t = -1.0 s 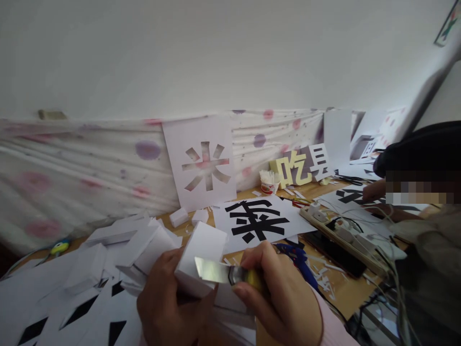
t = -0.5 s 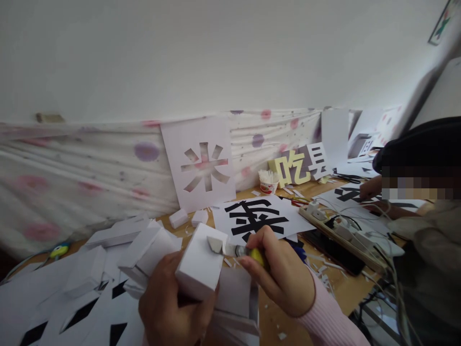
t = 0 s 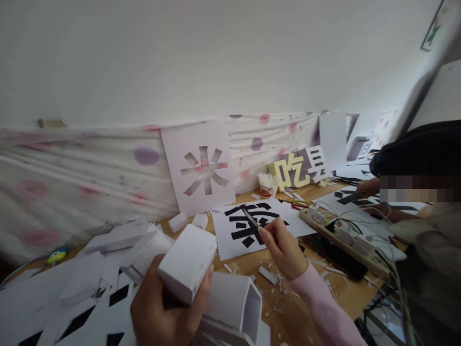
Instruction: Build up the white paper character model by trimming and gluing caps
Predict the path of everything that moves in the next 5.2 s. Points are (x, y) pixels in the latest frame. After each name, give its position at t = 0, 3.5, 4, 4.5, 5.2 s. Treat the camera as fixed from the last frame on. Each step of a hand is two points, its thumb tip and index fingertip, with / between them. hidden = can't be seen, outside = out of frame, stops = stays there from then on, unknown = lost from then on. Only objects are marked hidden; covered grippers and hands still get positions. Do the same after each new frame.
white paper character model: (198, 286) (185, 287) (195, 270) (198, 272) (197, 277)
yellow utility knife: (261, 231) (239, 277) stops
blue hot glue gun: (296, 258) (296, 258) (299, 252) (261, 248) (252, 258)
left hand: (208, 262)/(185, 262) (183, 259)/(174, 246) (190, 247)/(184, 233) (195, 251)/(181, 230) (196, 259)/(184, 234)
right hand: (255, 230)/(262, 236) (293, 258)/(310, 263) (291, 256)/(292, 259) (237, 263)/(239, 262) (223, 276)/(237, 276)

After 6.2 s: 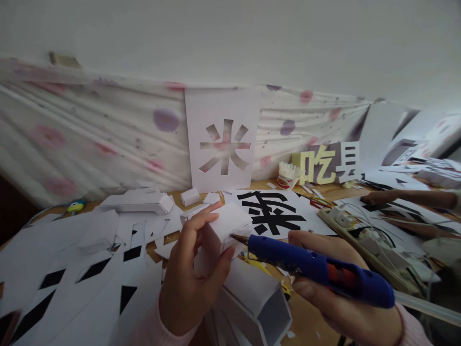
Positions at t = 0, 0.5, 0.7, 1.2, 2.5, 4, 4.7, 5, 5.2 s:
white paper character model: (233, 269) (235, 268) (236, 267) (237, 268) (237, 269) (229, 256) (222, 243) (220, 240) (219, 240)
blue hot glue gun: (317, 267) (324, 265) (327, 263) (327, 262) (335, 259) (311, 258) stops
left hand: (227, 247)/(215, 216) (227, 250)/(214, 218) (228, 250)/(214, 218) (229, 251)/(216, 219) (228, 250)/(215, 220) (220, 228)/(214, 212) (214, 224)/(197, 200) (213, 226)/(208, 210) (212, 226)/(210, 216)
right hand: (282, 278)/(291, 282) (290, 274)/(301, 277) (293, 271)/(307, 277) (293, 270)/(295, 272) (304, 267)/(297, 263) (301, 287)/(297, 277) (227, 230)/(230, 212) (228, 229)/(230, 212) (224, 230)/(227, 214)

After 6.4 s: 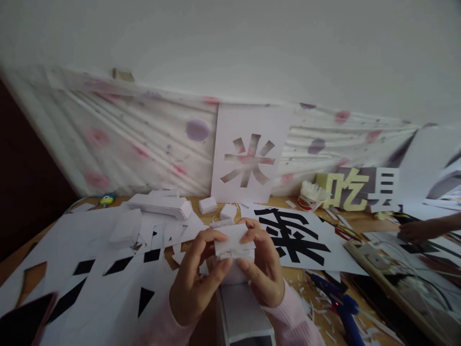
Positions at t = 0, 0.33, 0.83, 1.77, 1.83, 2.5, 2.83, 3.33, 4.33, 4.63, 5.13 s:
white paper character model: (236, 281) (239, 291) (261, 266) (248, 238) (248, 240) (241, 241) (242, 245) (245, 245) (257, 249) (253, 257) (247, 253)
left hand: (226, 258)/(223, 241) (238, 263)/(216, 221) (251, 236)/(241, 202) (246, 224)/(249, 216) (246, 225)/(249, 217) (235, 228)/(238, 217) (239, 233)/(241, 223) (240, 236)/(245, 224) (238, 221)/(229, 201) (244, 227)/(242, 217) (239, 228)/(243, 219)
right hand: (241, 264)/(243, 245) (243, 267)/(251, 228) (269, 247)/(273, 190) (248, 229)/(250, 215) (248, 230)/(250, 216) (239, 233)/(244, 220) (243, 238)/(248, 228) (245, 240)/(249, 229) (274, 224)/(263, 226) (261, 227)/(253, 219) (251, 241)/(245, 220)

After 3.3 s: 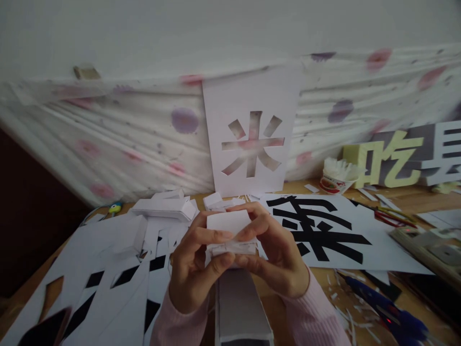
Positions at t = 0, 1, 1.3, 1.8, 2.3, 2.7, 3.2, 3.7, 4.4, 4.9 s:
white paper character model: (234, 273) (252, 279) (244, 297) (235, 288) (236, 284) (242, 289) (241, 304) (248, 318) (255, 336) outside
left hand: (231, 256)/(232, 242) (218, 242)/(216, 205) (229, 247)/(232, 227) (224, 248)/(230, 232) (227, 245)/(231, 227) (229, 247)/(235, 227) (226, 245)/(234, 228) (235, 261)/(240, 240) (241, 278)/(239, 247) (269, 315)/(261, 276)
right hand: (236, 263)/(241, 246) (275, 239)/(262, 241) (254, 247)/(245, 232) (243, 267)/(233, 235) (245, 262)/(237, 234) (250, 265)/(245, 238) (295, 238)/(248, 240) (273, 240)/(246, 245) (332, 261)/(313, 271) (410, 315)/outside

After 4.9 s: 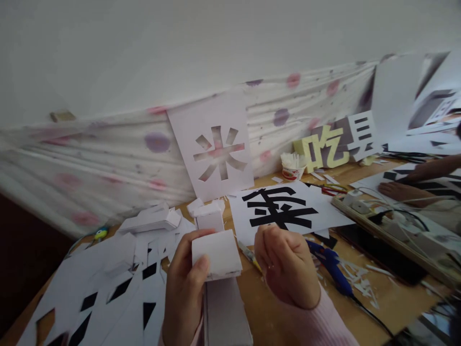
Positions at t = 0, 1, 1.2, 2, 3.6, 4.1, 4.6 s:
white paper character model: (218, 278) (241, 313) (240, 306) (236, 305) (205, 275) (200, 260) (197, 258)
left hand: (208, 248)/(211, 235) (232, 277)/(230, 259) (229, 271)/(228, 253) (228, 266)/(225, 250) (185, 224)/(186, 217) (198, 257)/(184, 223) (197, 247)/(187, 233)
right hand: (266, 225)/(278, 272) (310, 253)/(321, 293) (318, 251)/(333, 304) (259, 247)/(273, 277) (275, 243)/(290, 277) unknown

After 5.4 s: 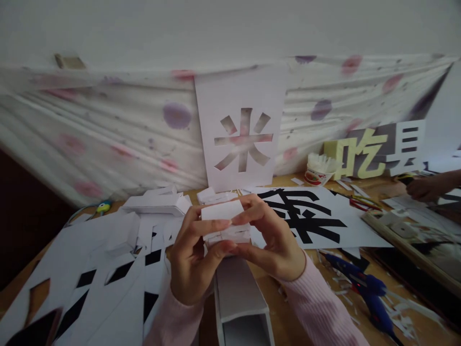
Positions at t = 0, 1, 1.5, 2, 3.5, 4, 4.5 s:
white paper character model: (232, 259) (233, 289) (247, 301) outside outside (180, 316) (223, 262)
yellow utility knife: (286, 287) (286, 287) (286, 287) (286, 287) (268, 299) (269, 286) (278, 270)
left hand: (233, 241)/(231, 226) (237, 258)/(237, 247) (251, 275)/(238, 224) (263, 332)/(266, 278) outside unknown
right hand: (229, 252)/(235, 229) (234, 263)/(243, 240) (311, 326)/(325, 213) (312, 337)/(304, 290) outside/(268, 343) outside/(271, 335) (260, 317)/(282, 314)

